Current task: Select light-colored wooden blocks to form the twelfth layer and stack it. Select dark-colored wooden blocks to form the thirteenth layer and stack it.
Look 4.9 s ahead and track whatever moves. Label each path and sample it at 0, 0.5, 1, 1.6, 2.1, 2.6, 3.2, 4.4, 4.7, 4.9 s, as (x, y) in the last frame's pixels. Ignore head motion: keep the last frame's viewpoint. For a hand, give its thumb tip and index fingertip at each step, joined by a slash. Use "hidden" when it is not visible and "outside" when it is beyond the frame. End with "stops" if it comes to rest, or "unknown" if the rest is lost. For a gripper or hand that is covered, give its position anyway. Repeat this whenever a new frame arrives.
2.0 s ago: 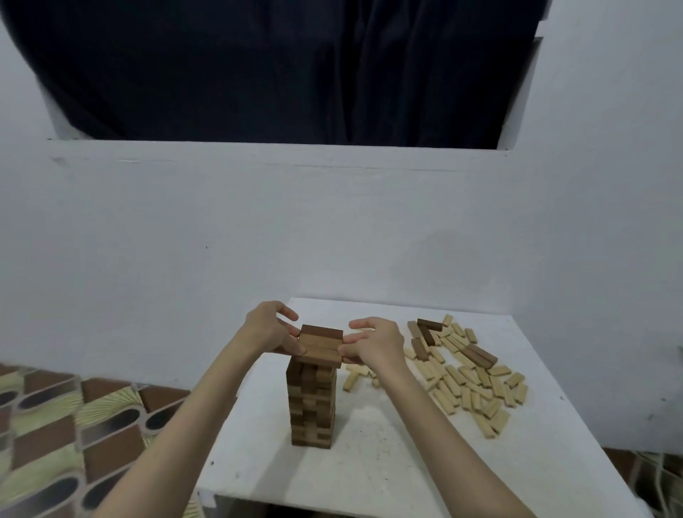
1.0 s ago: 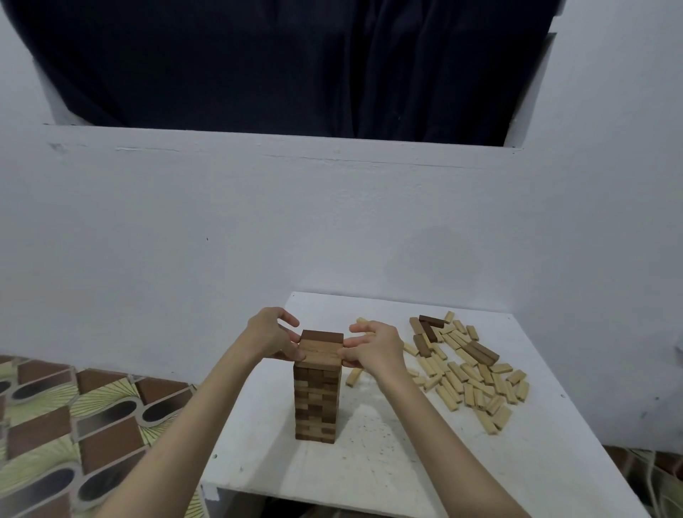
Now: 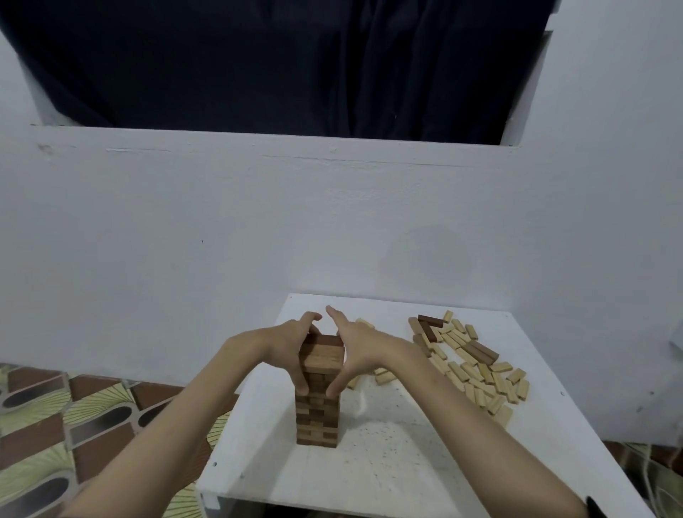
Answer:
left hand: (307, 394)/(319, 315) (307, 385)/(323, 316) (291, 291)/(300, 292) (281, 316)/(313, 319) (284, 319)/(322, 326) (306, 392)/(315, 321) (310, 388)/(320, 320) (452, 363)/(450, 349) (445, 342)/(446, 341) (438, 334)/(434, 326)
right hand: (326, 397)/(325, 304) (328, 387)/(325, 300) (338, 307)/(355, 293) (355, 318)/(340, 321) (342, 321)/(329, 322) (310, 378)/(324, 291) (313, 389)/(314, 298) (477, 379)/(475, 362) (490, 360)/(489, 354) (497, 354)/(492, 351)

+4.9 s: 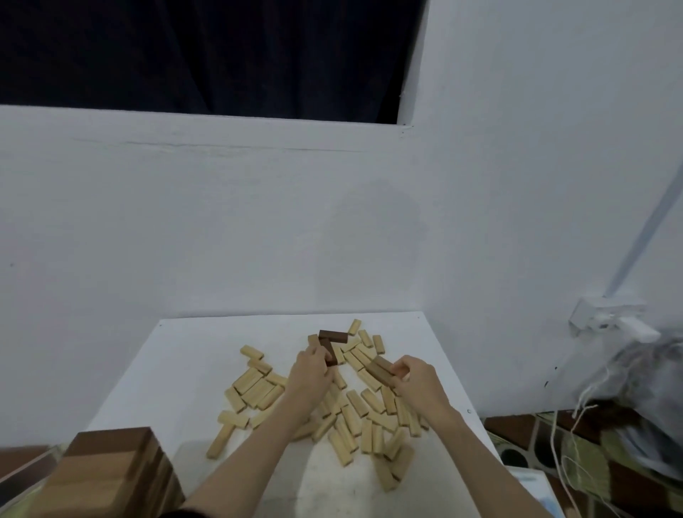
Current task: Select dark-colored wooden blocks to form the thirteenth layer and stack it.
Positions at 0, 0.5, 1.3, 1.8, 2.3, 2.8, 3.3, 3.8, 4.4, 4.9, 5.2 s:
brown wooden block: (316, 369) (318, 361) (299, 373) (300, 380) (294, 393) (273, 466) (278, 495) (278, 501) (288, 493) stops
brown wooden block: (380, 374) (377, 372) (380, 363) (381, 365) (339, 381) (308, 448) (304, 483) stops
brown wooden block: (386, 365) (382, 363) (388, 361) (392, 360) (357, 384) (328, 454) (318, 484) (332, 478) (323, 485) stops
left hand: (331, 363)/(328, 351) (321, 372)/(300, 357) (304, 381)/(306, 378) (305, 389)/(307, 385) (301, 404)/(297, 404) (274, 465)/(283, 456) (287, 485)/(277, 458) outside/(279, 449) outside/(287, 445) outside/(294, 440) outside/(298, 443)
right hand: (398, 378)/(393, 374) (387, 377)/(385, 367) (377, 355)/(393, 341) (396, 377)/(397, 374) (337, 395)/(347, 386) (305, 469)/(318, 465) (295, 498)/(315, 499) (333, 466)/(331, 473) (323, 486)/(332, 461) outside/(322, 441) outside/(316, 446)

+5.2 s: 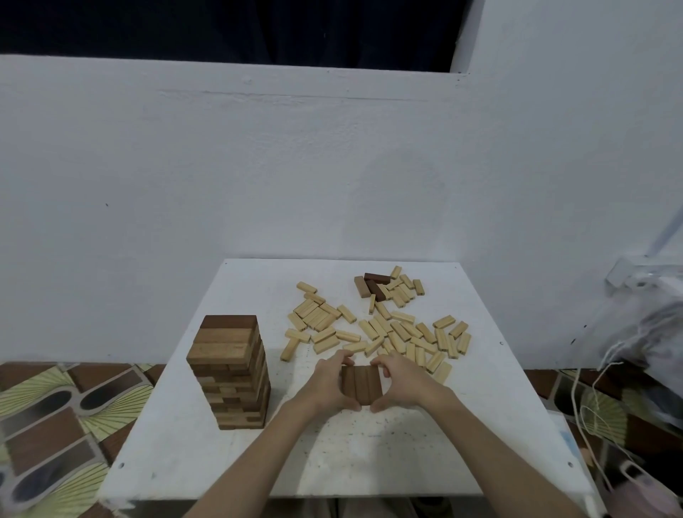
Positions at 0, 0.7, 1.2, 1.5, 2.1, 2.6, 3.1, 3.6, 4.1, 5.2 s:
brown wooden block: (349, 385) (349, 385) (349, 384) (350, 385) (369, 353) (333, 307) (219, 311) (203, 329) stops
brown wooden block: (362, 385) (361, 385) (362, 385) (361, 386) (382, 355) (351, 310) (238, 311) (220, 329) stops
brown wooden block: (375, 383) (374, 384) (374, 383) (374, 384) (396, 354) (369, 309) (257, 309) (238, 327) (239, 329) (240, 333)
left hand: (362, 411)/(354, 354) (365, 409)/(357, 353) (363, 409)/(356, 352) (365, 410)/(357, 354) (385, 380)/(373, 321) (350, 335)/(346, 263) (228, 338)/(236, 267) (211, 355)/(220, 287) (212, 358)/(221, 292) (161, 290)/(216, 289)
right hand: (367, 408)/(369, 358) (365, 408)/(365, 362) (363, 407)/(363, 363) (362, 407)/(362, 365) (382, 379)/(383, 333) (345, 337)/(350, 287) (227, 339)/(248, 289) (207, 357)/(231, 305) (209, 359)/(230, 309) (252, 296)/(251, 284)

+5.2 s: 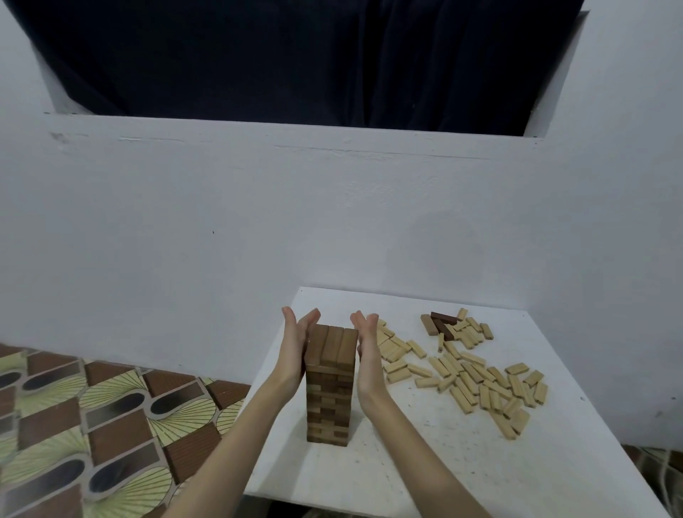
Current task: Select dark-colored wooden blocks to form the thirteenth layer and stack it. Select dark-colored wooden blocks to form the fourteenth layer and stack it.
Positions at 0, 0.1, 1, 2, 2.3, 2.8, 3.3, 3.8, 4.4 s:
left hand: (288, 305)/(319, 309) (290, 305)/(321, 308) (311, 301)/(327, 303) (329, 376)/(329, 316) (329, 377)/(330, 316) (344, 292)/(337, 271) (459, 364)/(460, 346) (433, 335)/(437, 332) (428, 320)/(425, 322)
right hand: (368, 317)/(353, 308) (367, 316)/(352, 307) (330, 330)/(359, 291) (328, 370)/(351, 305) (329, 371)/(351, 304) (387, 320)/(395, 298) (475, 369)/(473, 363) (482, 367)/(479, 365) (464, 326)/(459, 325)

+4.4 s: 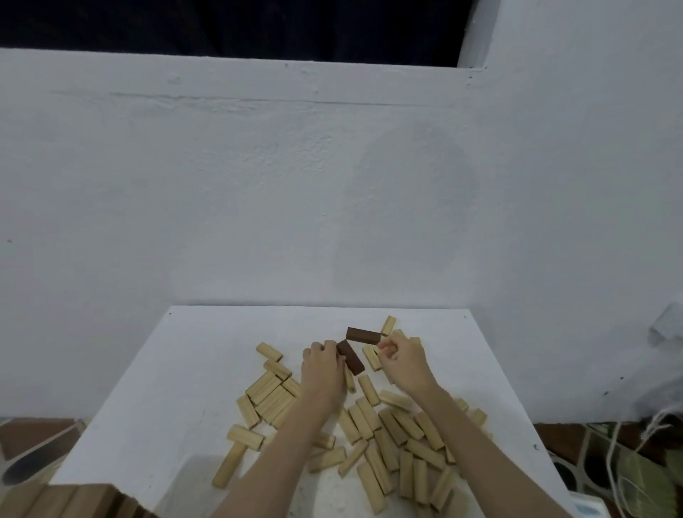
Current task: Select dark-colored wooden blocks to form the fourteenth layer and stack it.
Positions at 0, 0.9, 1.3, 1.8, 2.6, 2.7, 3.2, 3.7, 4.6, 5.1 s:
tan wooden block: (322, 354) (293, 357) (286, 368) (306, 439) outside outside outside outside outside outside
dark brown wooden block: (351, 358) (351, 363) (337, 352) (341, 448) outside outside outside outside outside outside
dark brown wooden block: (364, 335) hidden hidden (370, 429) outside outside outside outside outside outside
left hand: (337, 347)/(336, 346) (298, 361)/(295, 351) (292, 371)/(289, 360) (308, 441)/(300, 426) outside/(295, 499) (294, 517)/(301, 492) outside/(324, 515) outside outside/(321, 504) outside/(307, 487)
right hand: (385, 351)/(379, 348) (346, 349)/(358, 349) (333, 355)/(345, 360) (328, 433)/(341, 416) outside outside outside outside outside outside/(358, 507)

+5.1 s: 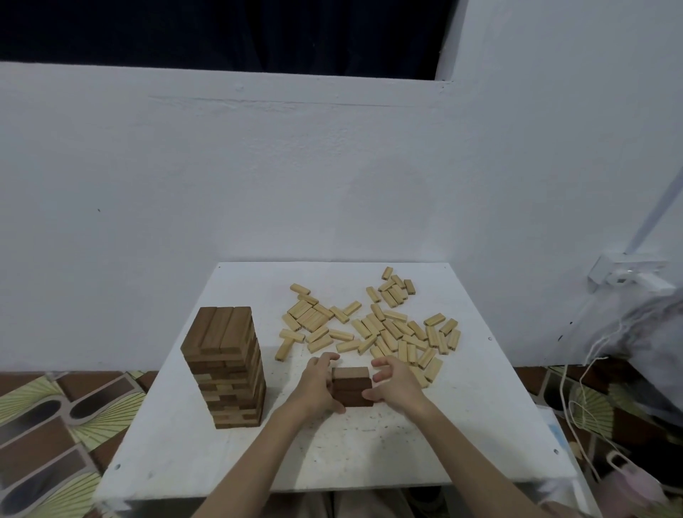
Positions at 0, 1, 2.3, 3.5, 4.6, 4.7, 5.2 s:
tan wooden block: (351, 373) (351, 370) (351, 369) (351, 369) (359, 327) (357, 317) (306, 267)
dark brown wooden block: (351, 385) (351, 382) (351, 381) (351, 381) (359, 339) (357, 329) (306, 281)
dark brown wooden block: (353, 398) (354, 396) (353, 395) (353, 395) (361, 353) (359, 343) (309, 296)
left hand: (344, 408)/(339, 356) (340, 404)/(330, 365) (337, 397)/(328, 366) (338, 396)/(328, 368) (345, 355)/(335, 325) (343, 344)/(332, 314) (287, 300)/(275, 265)
right hand: (364, 396)/(372, 366) (369, 388)/(375, 368) (367, 389)/(375, 371) (366, 387)/(374, 374) (375, 347)/(384, 334) (373, 336)/(383, 323) (327, 288)/(337, 272)

